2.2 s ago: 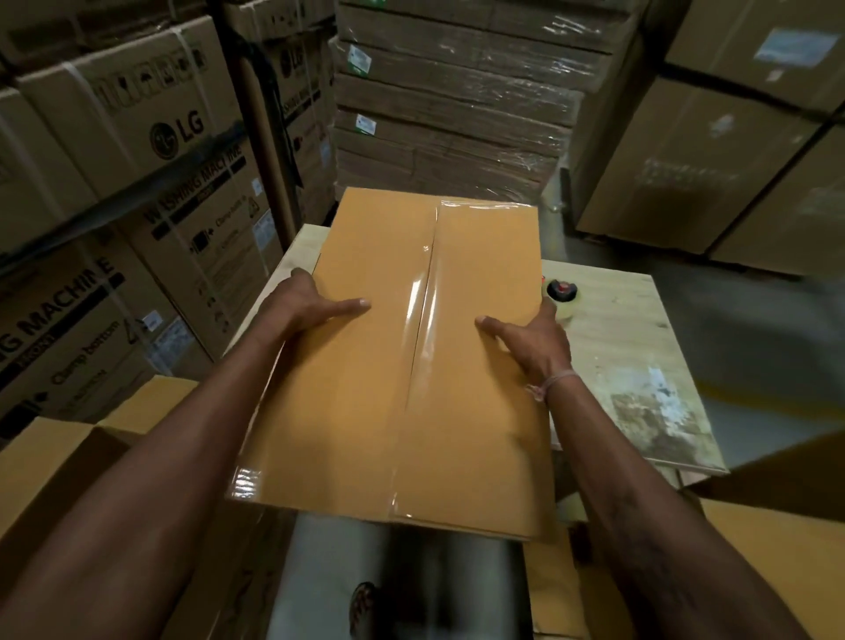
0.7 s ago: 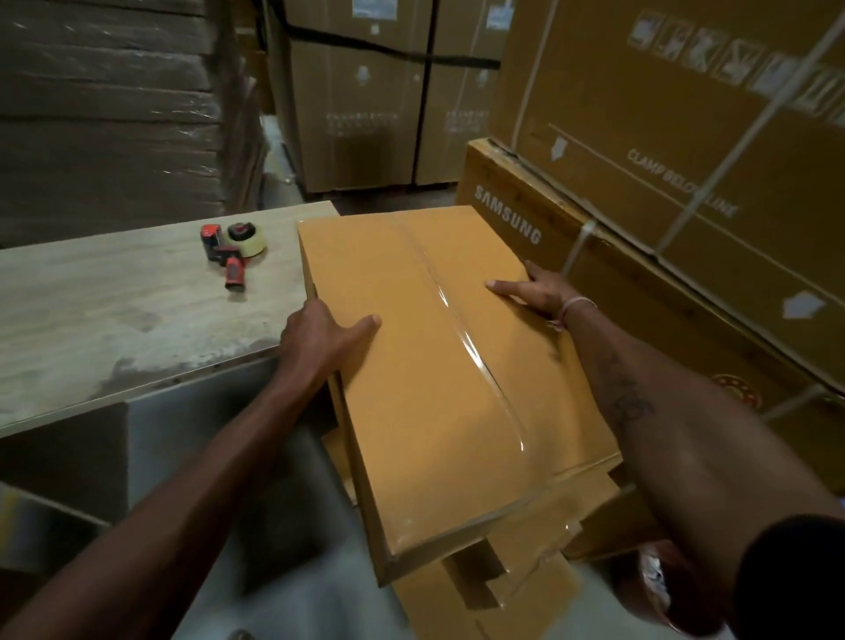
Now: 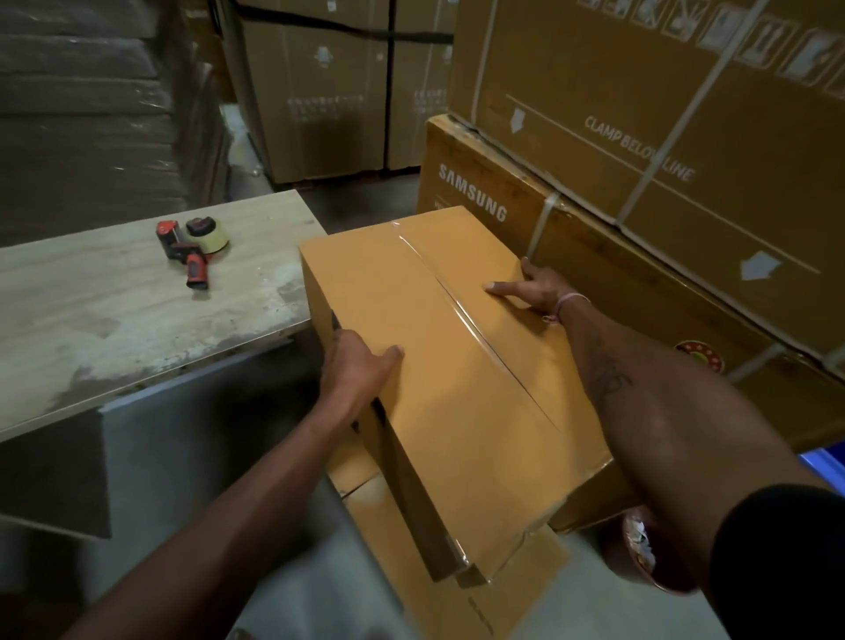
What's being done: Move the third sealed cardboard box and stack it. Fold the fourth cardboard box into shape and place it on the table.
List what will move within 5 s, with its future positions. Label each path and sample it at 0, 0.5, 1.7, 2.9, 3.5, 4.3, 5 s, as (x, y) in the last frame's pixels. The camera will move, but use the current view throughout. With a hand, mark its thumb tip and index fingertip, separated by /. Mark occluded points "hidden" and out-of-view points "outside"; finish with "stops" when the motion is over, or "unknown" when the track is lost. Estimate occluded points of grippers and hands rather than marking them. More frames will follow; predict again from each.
sealed cardboard box: (452, 372) (460, 368) (429, 324) hidden hidden hidden hidden
left hand: (397, 343)/(364, 336) (414, 351)/(385, 341) (135, 349)/(94, 319) outside outside outside unknown
right hand: (487, 286)/(520, 264) (498, 284)/(528, 261) (285, 255)/(305, 228) outside outside outside outside

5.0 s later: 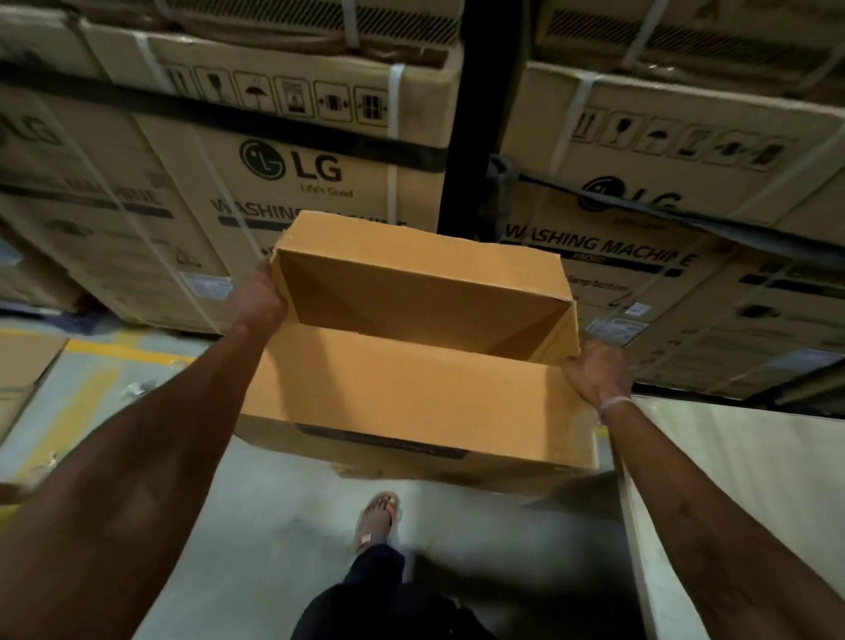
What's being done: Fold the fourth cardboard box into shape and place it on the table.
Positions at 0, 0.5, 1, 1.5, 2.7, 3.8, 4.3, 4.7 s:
Crompton cardboard box with flaps: (422, 350) (759, 452) outside outside outside outside outside outside
left hand: (274, 291)/(271, 273) (450, 244)/(446, 252) (622, 310)/(620, 307) (759, 400)/(765, 345) (794, 389)/(805, 377) outside outside outside
right hand: (567, 360)/(569, 356) outside outside outside outside outside outside outside

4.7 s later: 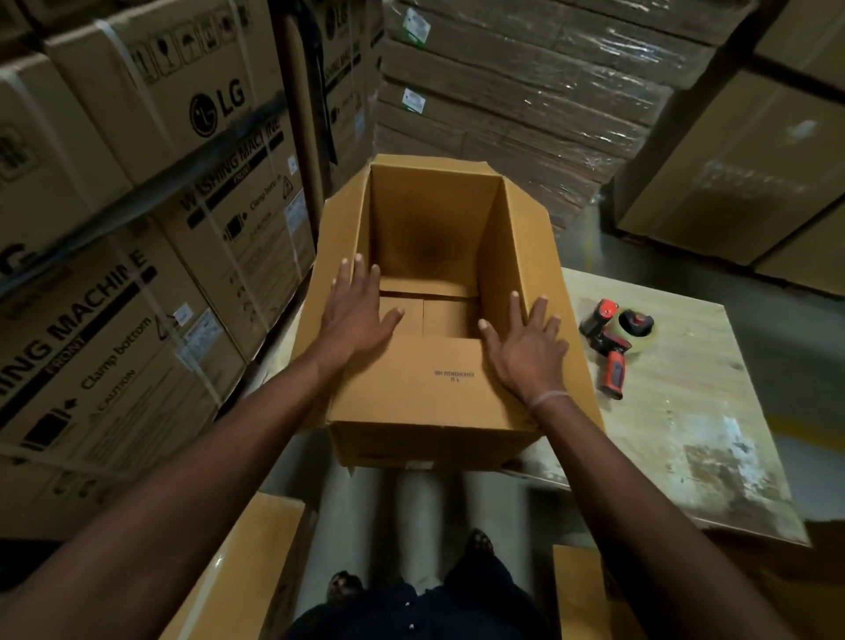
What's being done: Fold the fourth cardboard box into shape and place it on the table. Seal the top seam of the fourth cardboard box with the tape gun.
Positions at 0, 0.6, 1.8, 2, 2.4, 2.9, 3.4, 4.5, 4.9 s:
Crompton cardboard box with flaps: (429, 314) (437, 324) (436, 329) (430, 321) (451, 318) (460, 327) (437, 320) (479, 314) (478, 316)
red and black tape gun: (615, 339) (615, 339) (615, 339) (615, 339) (615, 339) (615, 339) (615, 339) (632, 321) (622, 330)
left hand: (402, 309)/(374, 264) (403, 258)/(393, 213) (293, 247)/(295, 250) (268, 215)/(285, 208) (415, 236)/(411, 212) (429, 268)/(416, 233) (423, 259)/(417, 230) (484, 293)/(472, 264) (483, 301)/(471, 264)
right hand: (487, 322)/(520, 297) (460, 210)/(490, 176) (456, 247)/(467, 220) (456, 250)/(467, 222) (469, 231)/(482, 219) (554, 245)/(575, 248) (461, 261)/(476, 247) (598, 338)/(614, 346) (600, 351)/(594, 363)

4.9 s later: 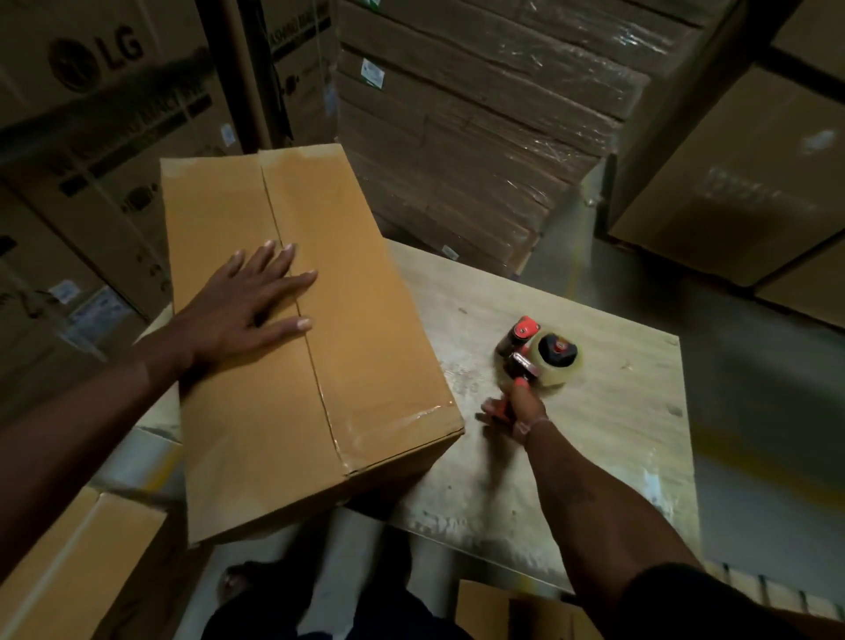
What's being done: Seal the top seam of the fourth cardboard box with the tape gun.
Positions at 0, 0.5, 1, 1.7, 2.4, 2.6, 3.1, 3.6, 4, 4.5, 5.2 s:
Crompton cardboard box with flaps: (304, 337) (303, 337) (311, 327) (327, 323) (312, 315) (311, 313) (314, 312) (323, 322) (326, 318) (324, 311) (316, 312)
red and black tape gun: (533, 359) (497, 291) (310, 132) (276, 125) (170, 87) (159, 91) (154, 100) (154, 110) (170, 137) (174, 153) (159, 147)
left hand: (302, 319)/(312, 269) (321, 298)/(331, 248) (288, 181)/(274, 149) (245, 199)/(221, 171) (187, 143)/(194, 145) (184, 161)/(190, 159) (185, 162)/(195, 164) (188, 164)/(174, 156) (200, 176)/(178, 164) (203, 188)/(188, 177) (210, 185)/(207, 183)
right hand: (508, 381)/(498, 394) (482, 332)/(479, 331) (334, 227)/(337, 227) (327, 215)/(332, 216) (250, 202)/(259, 189) (246, 205)/(253, 187) (243, 208)/(252, 192) (249, 213)/(256, 195) (269, 240)/(277, 222) (268, 249)/(277, 229) (255, 226)/(267, 219)

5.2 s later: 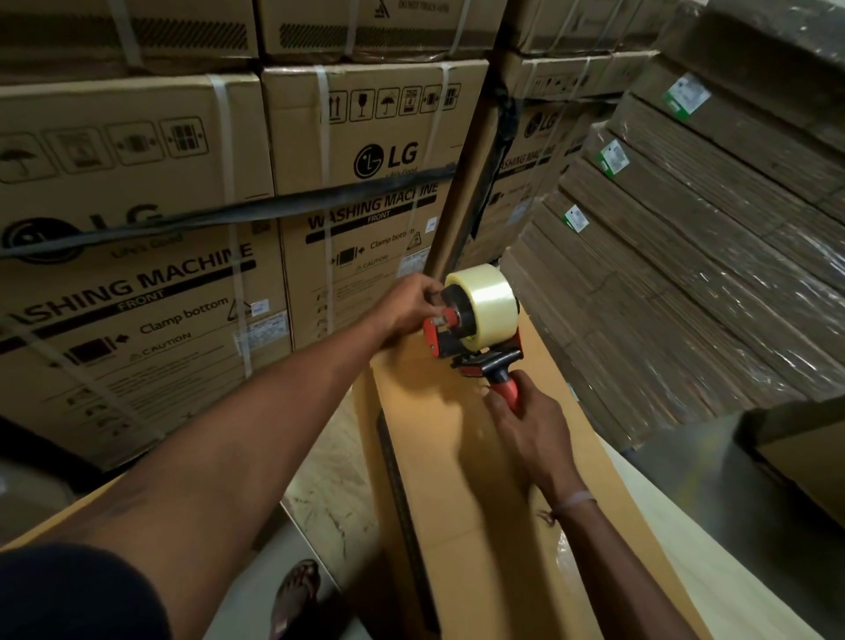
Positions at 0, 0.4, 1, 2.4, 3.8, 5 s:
Crompton cardboard box with flaps: (488, 478) (497, 489) (470, 455) (475, 452) (478, 469) (466, 420)
red and black tape gun: (477, 330) (497, 358) (470, 310) (489, 351) (520, 429) (514, 408)
left hand: (448, 316)/(445, 311) (456, 315)/(452, 310) (436, 267)/(436, 263) (440, 314)/(453, 289) (454, 381)/(463, 372) (458, 392)/(474, 385)
right hand: (487, 388)/(495, 380) (509, 424)/(511, 412) (475, 367)/(477, 366) (493, 413)/(492, 413) (529, 501)/(534, 514) (519, 476)/(522, 495)

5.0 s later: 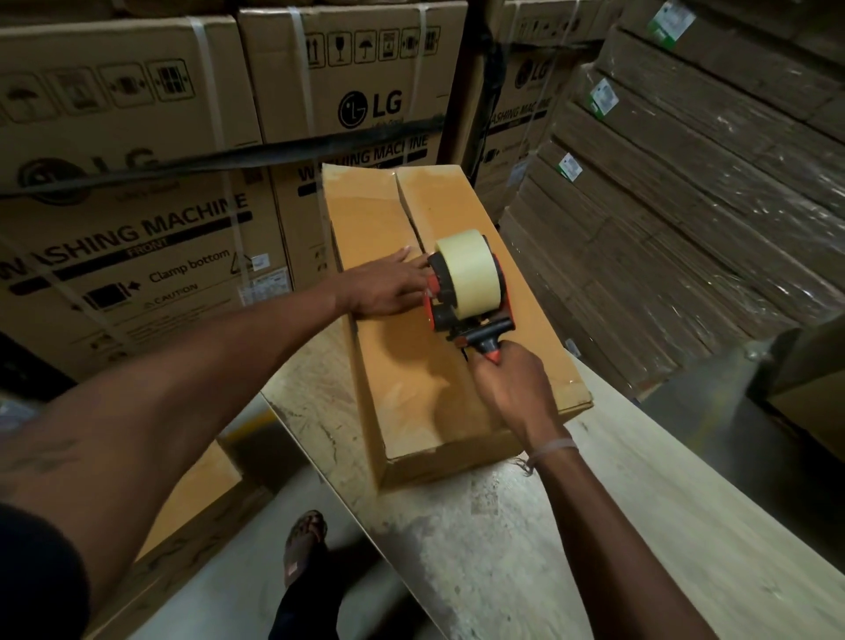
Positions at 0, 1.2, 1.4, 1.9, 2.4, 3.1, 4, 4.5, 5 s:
Crompton cardboard box with flaps: (436, 323) (436, 328) (437, 331) (433, 334) (439, 337) (435, 351) (437, 342) (440, 328) (452, 339)
red and black tape gun: (469, 293) (523, 399) (522, 403) (532, 417) (557, 539) (519, 492) (531, 496) (634, 485) (624, 375)
left hand: (426, 296)/(444, 292) (449, 346)/(475, 329) (451, 350)/(476, 329) (454, 398)/(492, 370) (457, 399)/(491, 368) (482, 451)/(523, 412) (473, 452)/(524, 405) (525, 428)/(533, 375) (517, 462)/(535, 389)
right hand: (475, 354)/(478, 370) (530, 484)/(549, 508) (526, 489)/(551, 513) (530, 495)/(555, 530) outside (490, 539)/(490, 559) (533, 546)/(542, 569) (577, 526)/(574, 499) (567, 434)/(568, 401)

